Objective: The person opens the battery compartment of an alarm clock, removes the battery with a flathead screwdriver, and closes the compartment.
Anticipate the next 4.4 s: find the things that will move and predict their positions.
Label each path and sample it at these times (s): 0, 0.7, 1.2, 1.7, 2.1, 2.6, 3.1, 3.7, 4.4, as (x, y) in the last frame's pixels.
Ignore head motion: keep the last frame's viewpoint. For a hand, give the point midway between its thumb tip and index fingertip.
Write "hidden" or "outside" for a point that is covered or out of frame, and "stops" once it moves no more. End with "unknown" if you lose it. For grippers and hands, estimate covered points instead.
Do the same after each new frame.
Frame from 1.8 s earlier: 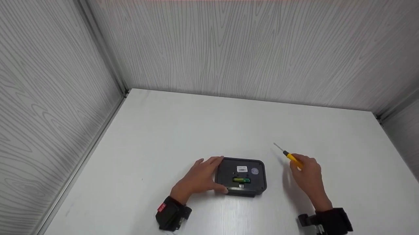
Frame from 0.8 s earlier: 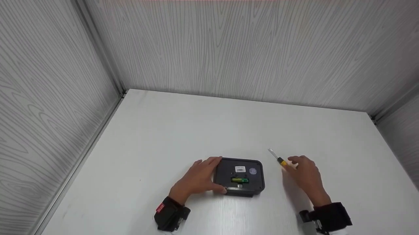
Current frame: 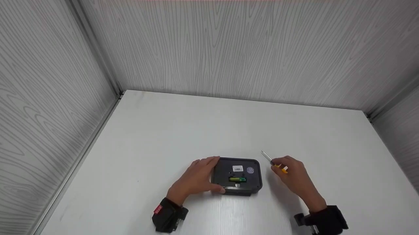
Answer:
left hand: (219, 170) (219, 170) (220, 170) (235, 173) (243, 176) (244, 176) (243, 174) (240, 172) (232, 168)
right hand: (269, 162) (267, 166) (262, 168) (265, 177) (256, 170) stops

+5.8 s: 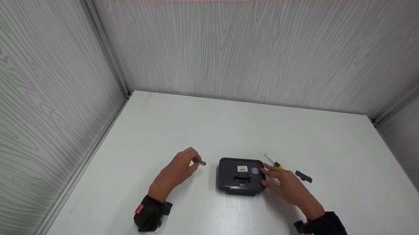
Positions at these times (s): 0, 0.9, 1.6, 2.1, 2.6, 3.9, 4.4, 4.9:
green battery: (199, 162) (186, 167) (184, 168) (183, 167) hidden (183, 166) stops
left hand: (197, 160) (181, 164) (180, 166) (179, 164) (190, 158) (219, 159) stops
right hand: (258, 173) (259, 173) (259, 173) (259, 174) (259, 173) (299, 171) (298, 177) (298, 173)

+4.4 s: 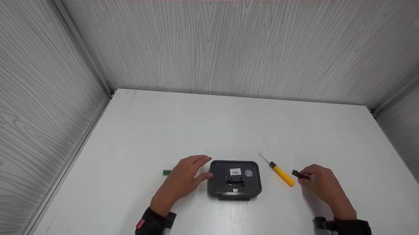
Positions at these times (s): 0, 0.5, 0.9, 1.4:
black battery cover: (301, 175) (299, 172) (296, 165) (294, 168)
right hand: (295, 176) (295, 172) (293, 163) (292, 161)

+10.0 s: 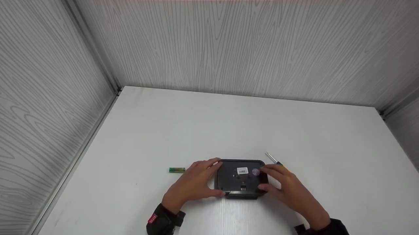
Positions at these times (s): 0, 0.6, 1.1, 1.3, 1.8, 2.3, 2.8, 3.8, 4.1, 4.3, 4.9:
black alarm clock: (242, 178) (242, 178) (242, 179) (242, 178) (244, 176) (250, 177) (252, 177) (250, 176) (245, 175) (246, 175) (252, 174)
left hand: (221, 175) (221, 175) (222, 173) (221, 172) (222, 172) (227, 173) (240, 175) (244, 171) stops
right hand: (256, 176) (261, 176) (259, 175) (260, 174) (263, 171) (265, 171) (261, 171) (256, 171) (264, 173) (264, 177) (249, 178)

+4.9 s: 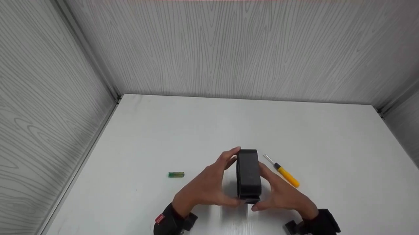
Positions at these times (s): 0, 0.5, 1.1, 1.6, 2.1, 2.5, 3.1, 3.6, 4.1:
black alarm clock: (249, 176) (247, 171) (246, 171) (245, 174) (246, 176) (245, 178) (243, 182) stops
left hand: (237, 171) (237, 166) (230, 166) (223, 169) (222, 171) (221, 173) (221, 178) stops
right hand: (246, 179) (252, 175) (259, 174) (262, 175) (262, 176) (260, 177) (258, 180) stops

